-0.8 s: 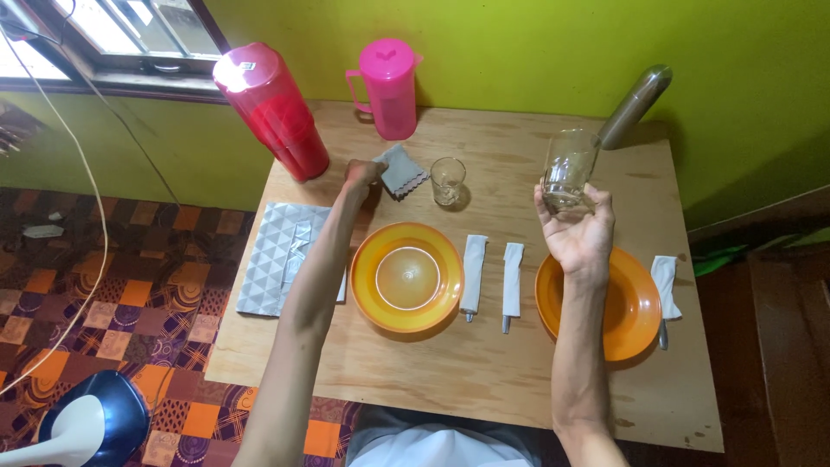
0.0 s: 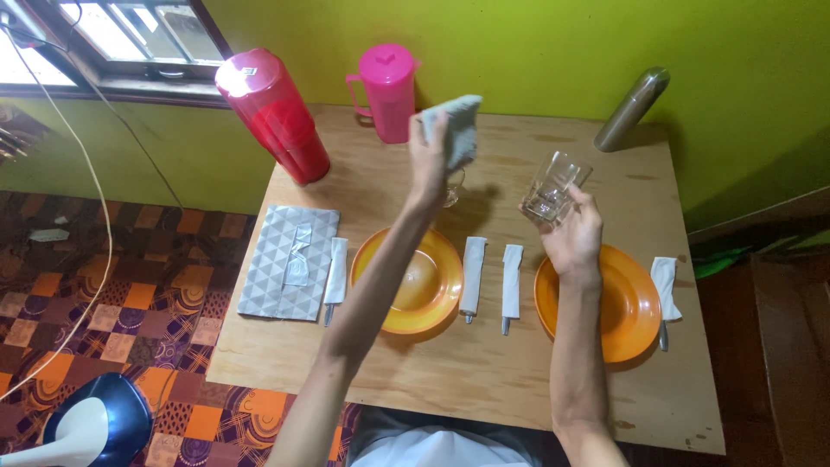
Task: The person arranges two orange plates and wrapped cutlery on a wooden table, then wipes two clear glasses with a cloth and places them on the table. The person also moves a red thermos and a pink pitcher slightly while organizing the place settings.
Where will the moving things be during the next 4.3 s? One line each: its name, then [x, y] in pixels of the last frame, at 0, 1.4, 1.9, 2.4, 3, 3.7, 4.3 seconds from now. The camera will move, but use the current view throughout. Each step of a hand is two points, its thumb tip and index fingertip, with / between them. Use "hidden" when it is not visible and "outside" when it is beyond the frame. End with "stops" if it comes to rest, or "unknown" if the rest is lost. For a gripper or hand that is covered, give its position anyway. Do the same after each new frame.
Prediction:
clear drinking glass: [555, 189] [564, 184] [574, 182] [588, 183] [572, 188] [595, 182] [582, 184]
light blue-grey cloth: [453, 130] [542, 163] [558, 167] [561, 189] [561, 160] [570, 197] [557, 176]
left hand: [447, 109]/[441, 114] [543, 192]/[547, 144] [552, 192]/[560, 150] [558, 214]/[563, 171] [561, 185]/[564, 139] [566, 221]/[574, 179] [558, 202]/[561, 158]
right hand: [577, 185]/[557, 170] [569, 184]/[576, 165] [582, 179]/[580, 182] [606, 181]/[595, 184] [587, 185]/[592, 188] [599, 180]/[596, 168] [581, 192]/[588, 182]

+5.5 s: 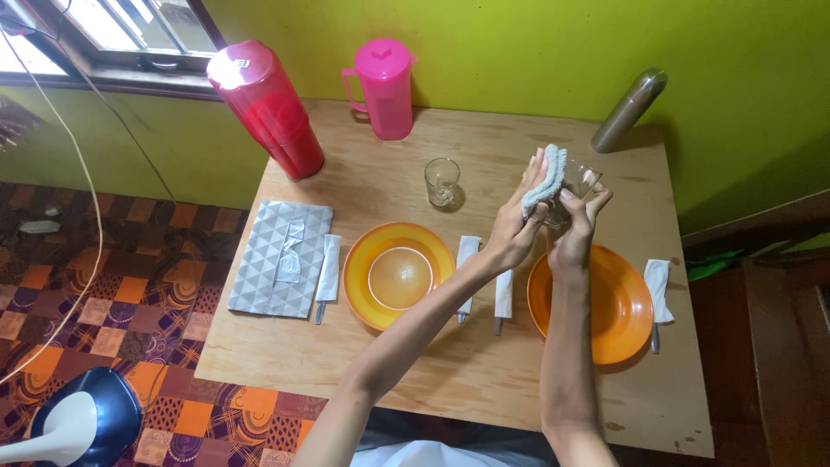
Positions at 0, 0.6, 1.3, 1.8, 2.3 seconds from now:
clear drinking glass: [571, 193] [571, 196] [590, 187] [556, 194] [598, 188]
light blue-grey cloth: [546, 179] [558, 166] [561, 199] [546, 160] [571, 201]
left hand: [548, 204]/[549, 159] [557, 192]/[563, 148] [557, 221]/[567, 184] [544, 181]/[552, 140] [567, 226]/[574, 186]
right hand: [569, 191]/[591, 181] [566, 195]/[591, 183] [613, 191]/[617, 193] [568, 187]/[586, 184] [608, 183]/[603, 166]

